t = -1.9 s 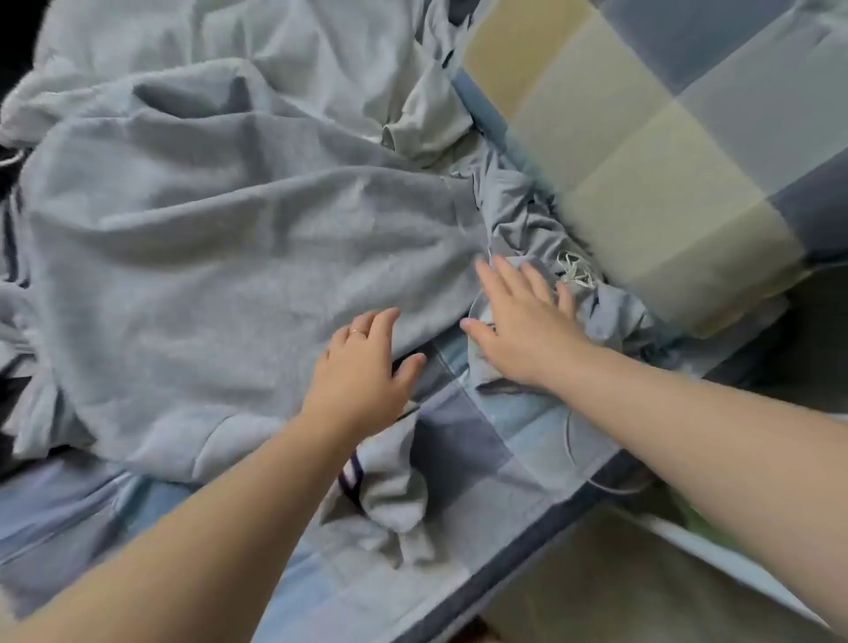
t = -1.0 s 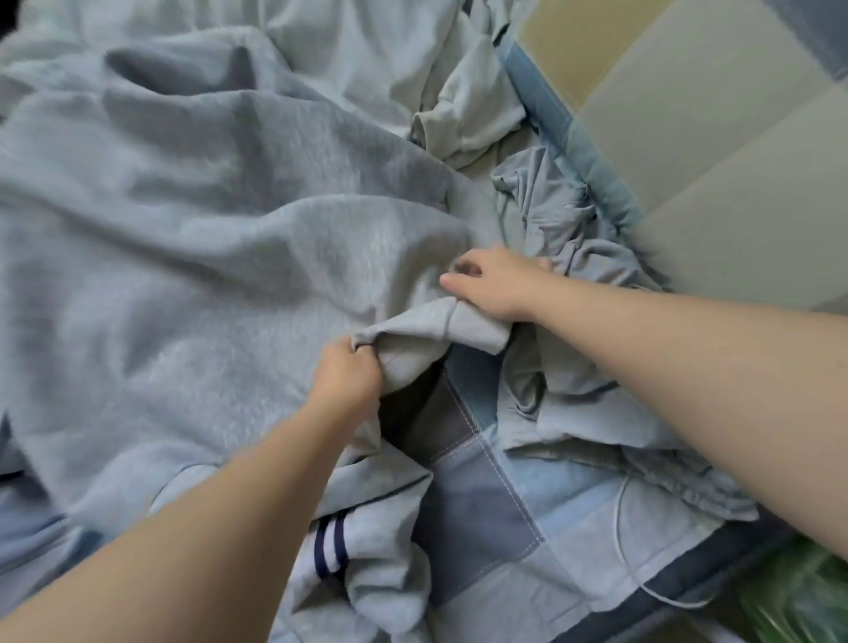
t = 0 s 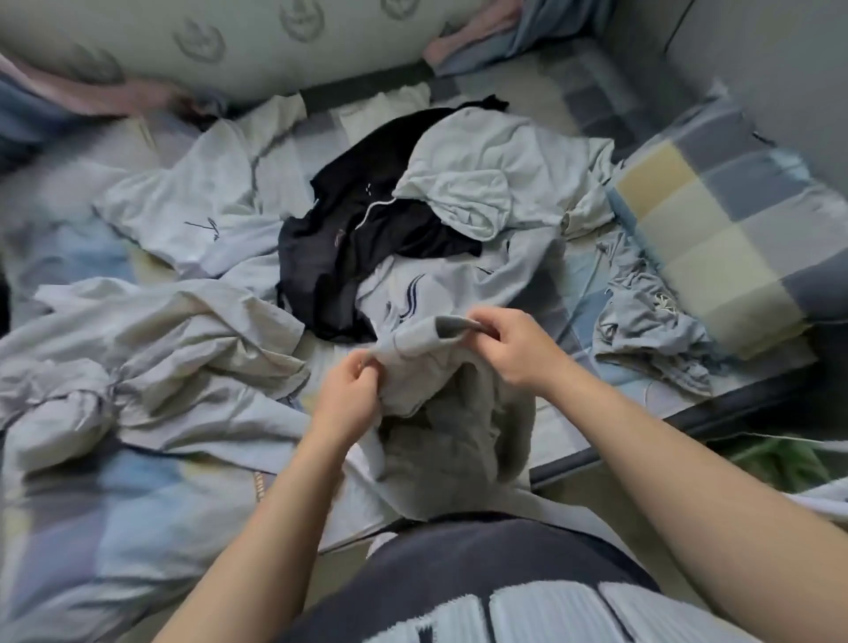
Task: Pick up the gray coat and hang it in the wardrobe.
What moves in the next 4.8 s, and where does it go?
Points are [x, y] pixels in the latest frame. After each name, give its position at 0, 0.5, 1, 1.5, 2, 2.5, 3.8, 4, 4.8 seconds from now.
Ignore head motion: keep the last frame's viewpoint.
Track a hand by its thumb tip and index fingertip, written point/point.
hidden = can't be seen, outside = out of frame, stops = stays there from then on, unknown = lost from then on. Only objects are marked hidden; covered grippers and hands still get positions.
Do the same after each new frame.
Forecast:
gray zip coat with navy stripes: [444, 378] [405, 404] [456, 363] [460, 344] [455, 292] [425, 355] [493, 319] [480, 333] [438, 386]
left hand: [376, 362]/[388, 369] [316, 334]/[333, 314] [326, 212]/[361, 194] [321, 228]/[326, 211] [467, 311]/[474, 327] [408, 221]/[444, 222] [536, 300]/[437, 268] [453, 312]/[451, 331] [357, 252]/[392, 248]
right hand: [463, 335]/[461, 344] [335, 290]/[354, 306] [465, 259]/[480, 269] [525, 253]/[530, 267] [494, 164]/[496, 151] [453, 382]/[452, 340] [493, 139]/[477, 151] [499, 130]/[481, 148] [504, 360]/[513, 357]

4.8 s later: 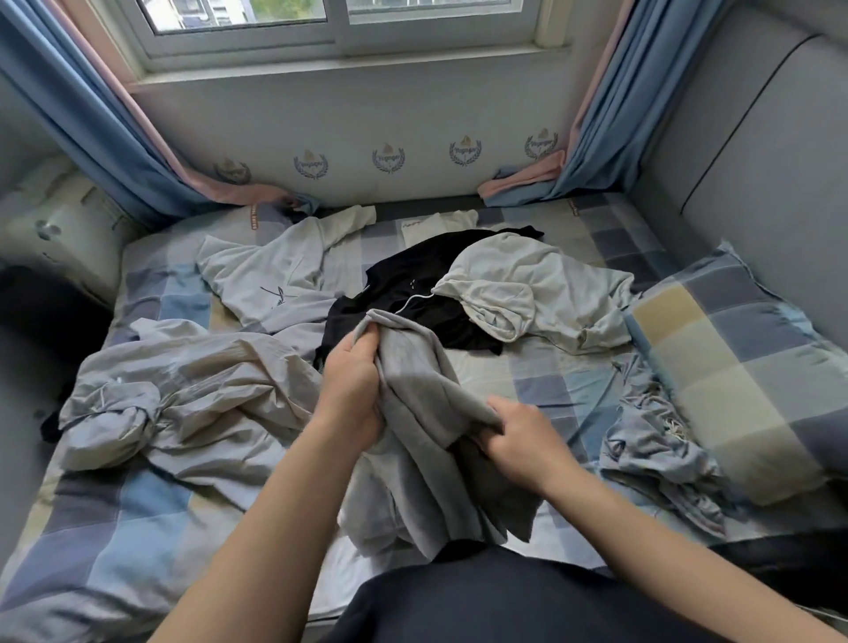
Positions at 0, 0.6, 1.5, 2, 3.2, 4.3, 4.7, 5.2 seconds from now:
gray zip coat with navy stripes: [424, 444] [459, 398] [430, 457] [454, 453] [504, 454] [451, 546] outside hidden
left hand: [378, 324]/[402, 326] [508, 404]/[483, 384] [401, 368]/[427, 359] [402, 381]/[436, 375] [456, 386]/[435, 400] [410, 517]/[407, 488] [505, 632]/[502, 634] unknown
right hand: [480, 431]/[488, 430] [479, 307]/[466, 314] [493, 425]/[495, 424] [516, 409]/[499, 407] [548, 395]/[581, 396] [544, 534]/[500, 530] outside unknown

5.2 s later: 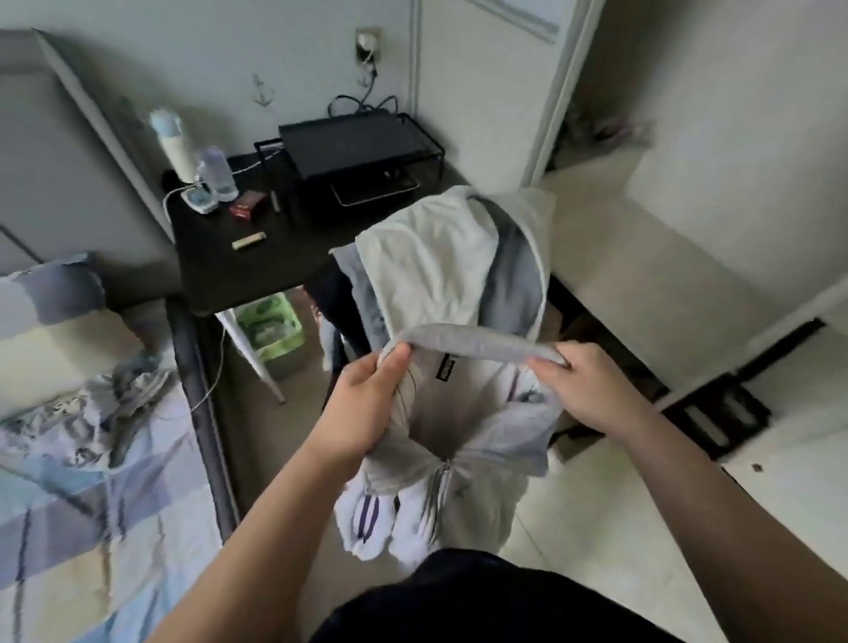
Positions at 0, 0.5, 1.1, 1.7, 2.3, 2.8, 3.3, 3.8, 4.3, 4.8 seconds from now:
gray zip coat with navy stripes: [457, 457] [640, 332] [780, 1] outside outside outside outside outside [781, 268] [791, 475]
left hand: [400, 347]/[424, 366] [629, 149]/[606, 201] outside outside outside outside outside outside outside outside
right hand: [531, 361]/[548, 385] [709, 231]/[724, 232] outside outside unknown

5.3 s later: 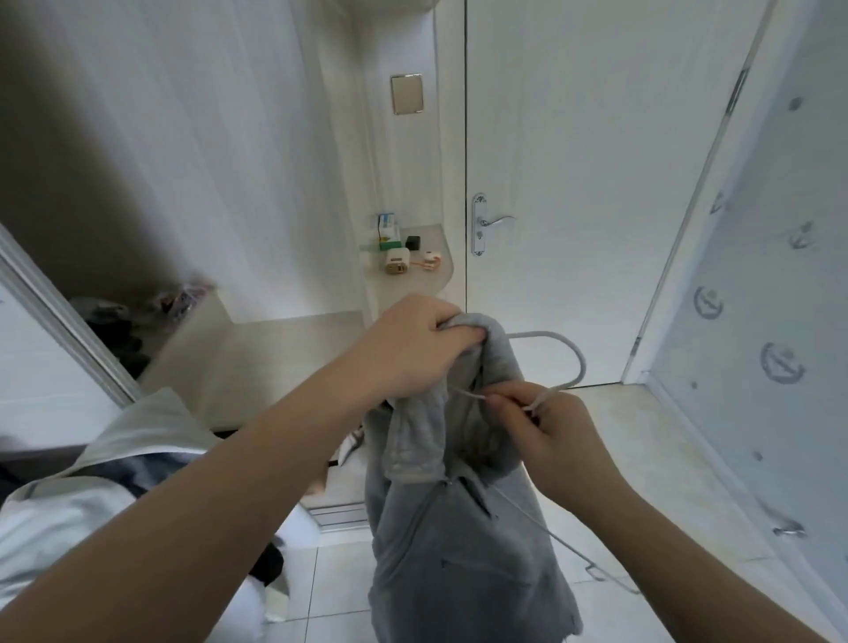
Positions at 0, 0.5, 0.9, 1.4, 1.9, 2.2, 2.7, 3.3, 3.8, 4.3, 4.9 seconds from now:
gray zip coat with navy stripes: [457, 517] [458, 528] [477, 554] [448, 584] [392, 554] [384, 564] [397, 586] [399, 561] [441, 567] [460, 569] [465, 558]
white wire hanger: [510, 424] [539, 417] [525, 399] [428, 435] [394, 426] [373, 430] [348, 428] [364, 465] [432, 444] [447, 435] [462, 458]
left hand: [478, 329]/[443, 358] [481, 415]/[475, 391] [478, 436]/[460, 436] [392, 452]/[403, 458] [360, 449]/[362, 476] [336, 458]/[344, 484] [312, 457]/[324, 478] [328, 481]/[341, 485] [397, 493]/[397, 500] [402, 465]/[406, 437] [359, 423]/[367, 426]
right hand: [493, 400]/[475, 409] [497, 408]/[483, 426] [505, 388]/[499, 422] [457, 500]/[447, 458] [414, 547]/[411, 504] [421, 547]/[416, 512] [449, 557]/[462, 553] [516, 486]/[525, 483] [453, 462]/[436, 460] [456, 493]/[462, 492] [457, 438]/[495, 486]

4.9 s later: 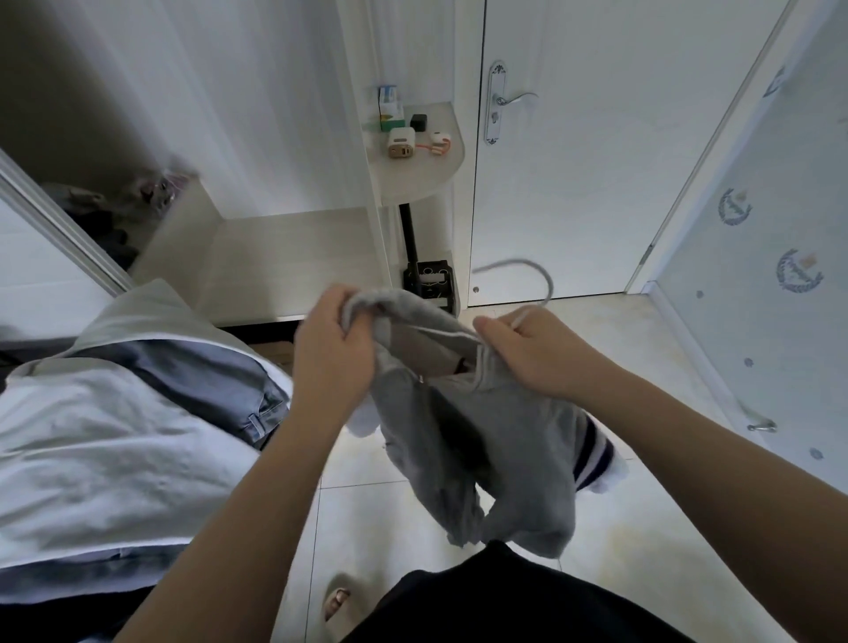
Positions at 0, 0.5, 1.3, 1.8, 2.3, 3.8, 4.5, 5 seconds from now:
gray zip coat with navy stripes: [477, 431] [483, 442] [477, 441] [457, 420] [465, 419] outside outside outside
white wire hanger: [477, 338] [497, 328] [432, 312] [416, 294] [384, 262] outside outside outside
left hand: [366, 301]/[375, 305] [417, 323]/[435, 314] [388, 317]/[360, 338] [383, 315]/[356, 338] [348, 277]/[327, 311] outside outside outside
right hand: [472, 318]/[511, 365] [456, 325]/[486, 356] [447, 312]/[452, 327] [523, 315]/[504, 327] [512, 309]/[503, 304] outside outside outside

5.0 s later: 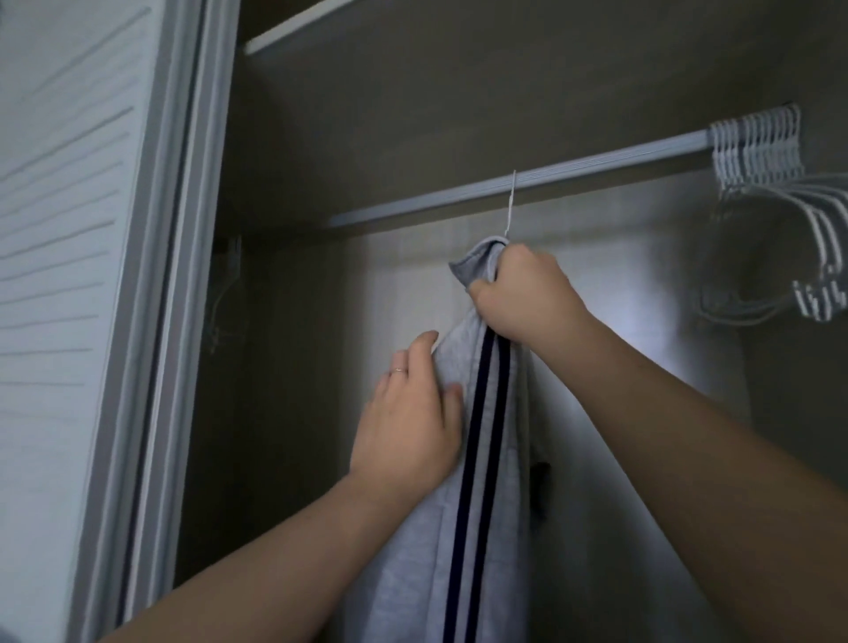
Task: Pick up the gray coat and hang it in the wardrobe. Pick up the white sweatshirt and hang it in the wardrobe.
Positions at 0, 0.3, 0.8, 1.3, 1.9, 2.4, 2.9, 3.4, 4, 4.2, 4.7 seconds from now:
gray zip coat with navy stripes: [457, 491] [466, 485] [360, 462] [227, 466] [262, 558] [262, 558] [262, 558] hidden hidden hidden hidden
white wire hanger: [506, 236] [473, 238] [354, 266] [266, 284] [260, 279] [260, 279] hidden hidden hidden hidden hidden
left hand: [461, 382]/[443, 330] [444, 425]/[428, 341] [311, 422]/[312, 399] [230, 411]/[219, 410] [245, 426]/[226, 382] [241, 474]/[244, 366] unknown
right hand: [480, 281]/[498, 293] [438, 279]/[456, 293] [343, 308]/[351, 319] [260, 320]/[257, 332] [280, 332]/[289, 311] [281, 385]/[310, 337] unknown

